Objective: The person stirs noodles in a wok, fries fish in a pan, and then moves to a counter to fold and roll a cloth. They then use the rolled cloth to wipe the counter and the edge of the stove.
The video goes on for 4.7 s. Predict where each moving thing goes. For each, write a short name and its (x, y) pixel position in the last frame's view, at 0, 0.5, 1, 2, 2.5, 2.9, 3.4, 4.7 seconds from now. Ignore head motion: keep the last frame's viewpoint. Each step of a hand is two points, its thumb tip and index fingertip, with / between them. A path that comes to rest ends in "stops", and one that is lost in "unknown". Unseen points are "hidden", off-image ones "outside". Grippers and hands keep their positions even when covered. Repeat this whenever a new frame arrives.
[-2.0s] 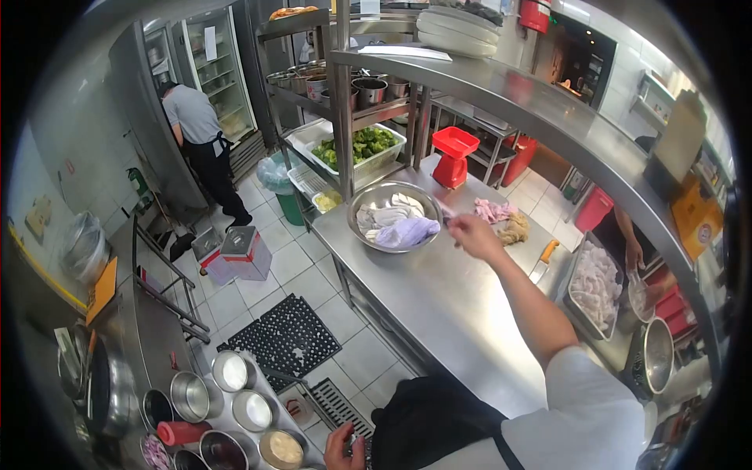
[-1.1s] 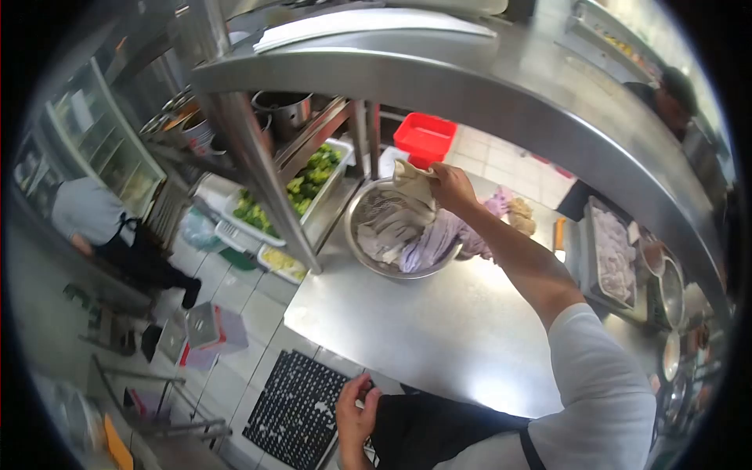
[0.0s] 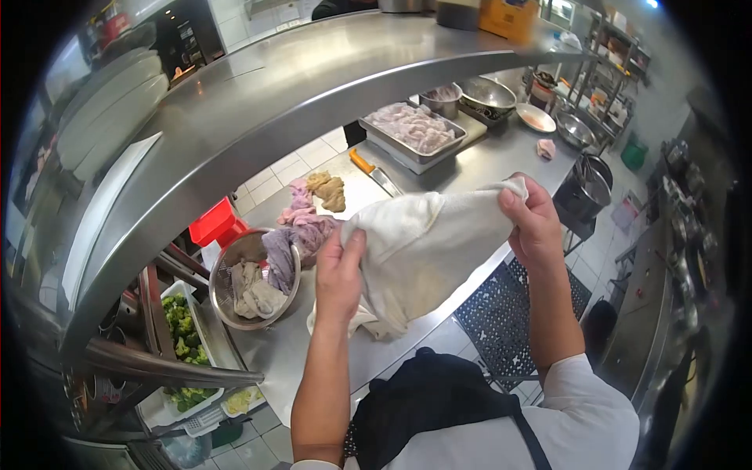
long white cloth: (421, 250) (426, 268) (426, 271) (364, 247) (404, 331) (399, 334) (385, 337) (393, 319)
left hand: (358, 230)/(372, 221) (431, 227)/(437, 231) (385, 283)/(382, 265) (186, 377)/(184, 349) (306, 434)/(309, 420) (281, 402)/(279, 402) (283, 388)/(278, 386) (304, 387)/(292, 380)
right hand: (501, 194)/(493, 188) (443, 268)/(444, 231) (476, 201)/(475, 200) (502, 116)/(508, 111) (500, 271)/(498, 266) (465, 249)/(467, 245) (460, 250)/(458, 248) (457, 223)/(462, 220)

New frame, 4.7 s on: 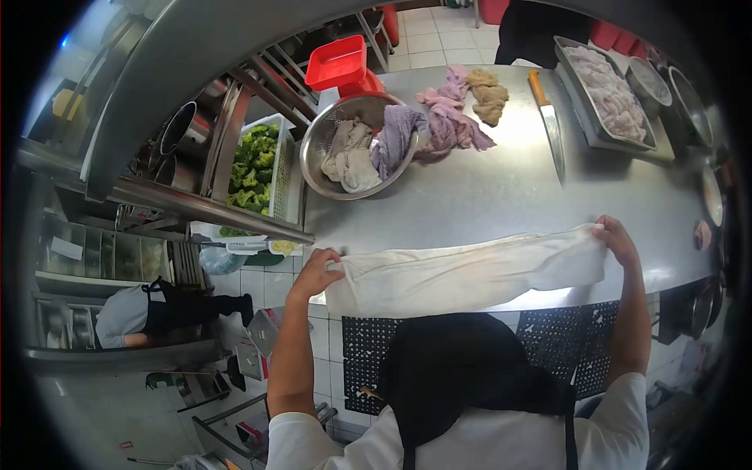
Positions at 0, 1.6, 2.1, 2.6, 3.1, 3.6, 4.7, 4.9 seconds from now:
long white cloth: (468, 275) (511, 240) (377, 422) outside outside outside outside outside
left hand: (342, 276)/(336, 262) (294, 252)/(291, 248) unknown
right hand: (594, 231)/(600, 232) (680, 249)/(679, 258) unknown

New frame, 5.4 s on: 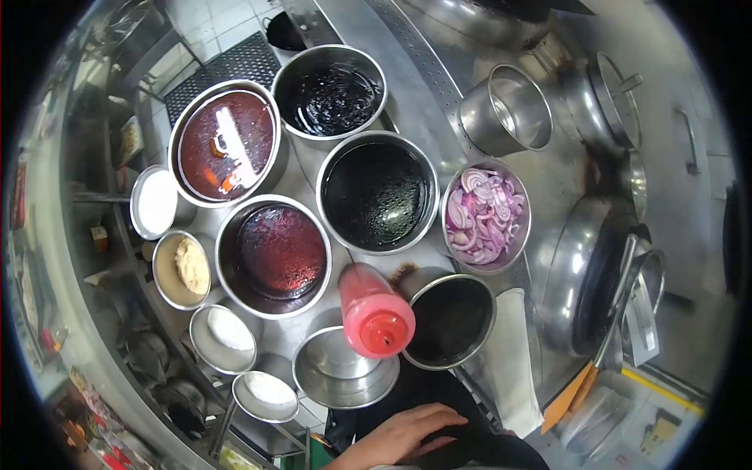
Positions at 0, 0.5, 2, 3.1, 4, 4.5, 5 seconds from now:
long white cloth: (512, 362) (512, 362) (503, 358) (510, 362) (529, 381) (506, 361) (522, 382)
left hand: (451, 441)/(466, 419) (441, 444)/(447, 427) (464, 347)/(448, 336) (480, 334)/(473, 332) (494, 361)/(485, 349) (470, 327)/(467, 318) (511, 347)/(520, 334)
right hand: (500, 421)/(495, 427) (503, 403)/(496, 405) (528, 307)/(525, 292) (520, 298)/(519, 301) (546, 330)/(541, 321) (517, 291)/(514, 289) (517, 326)/(529, 305)

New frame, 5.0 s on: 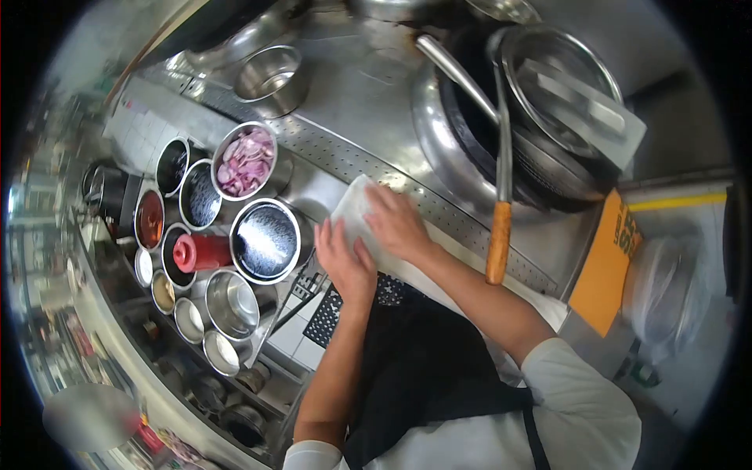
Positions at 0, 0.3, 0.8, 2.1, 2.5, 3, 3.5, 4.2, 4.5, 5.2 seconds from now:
long white cloth: (432, 276) (460, 277) (487, 290) (512, 318) (503, 311) (512, 322) (508, 321) (496, 301) (466, 296) (458, 282)
left hand: (356, 239)/(337, 221) (375, 216)/(366, 186) (513, 310)/(523, 298) (555, 312)/(556, 303) (553, 311)/(557, 301) (554, 315)/(563, 321) (558, 319)/(559, 314) (555, 321)/(561, 306) (538, 337)/(549, 309) (399, 212)/(395, 199)
right hand: (368, 217)/(370, 191) (446, 263)/(459, 234) (535, 326)/(558, 321) (533, 358)/(523, 359) (521, 348)/(512, 345) (518, 357)/(535, 361) (517, 359)/(522, 357) (519, 347)/(513, 342) (518, 351)/(515, 346) (522, 315)/(535, 303)

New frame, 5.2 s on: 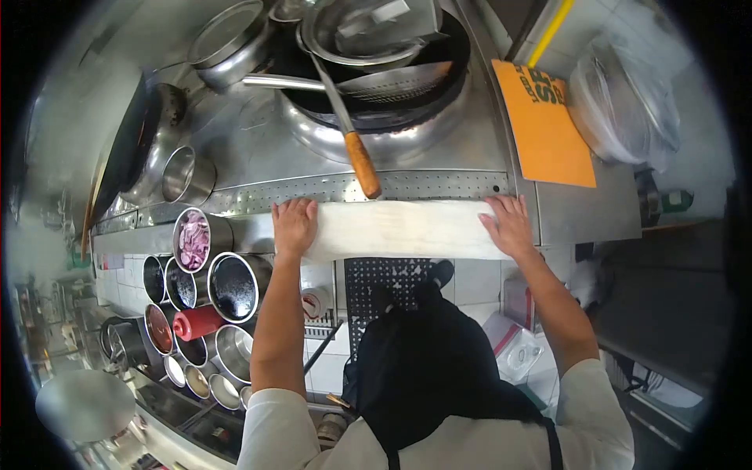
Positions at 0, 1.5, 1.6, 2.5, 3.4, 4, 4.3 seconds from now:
long white cloth: (402, 229) (370, 226) (370, 226) (370, 226) hidden hidden hidden
left hand: (314, 206)/(308, 200) (334, 261)/(305, 235) (338, 302)/(308, 282) (392, 460)/(393, 451) (414, 468)/(416, 460) outside outside
right hand: (483, 218)/(489, 200) (483, 223)/(487, 191) (478, 229)/(477, 196) (331, 461)/(316, 455) outside outside outside

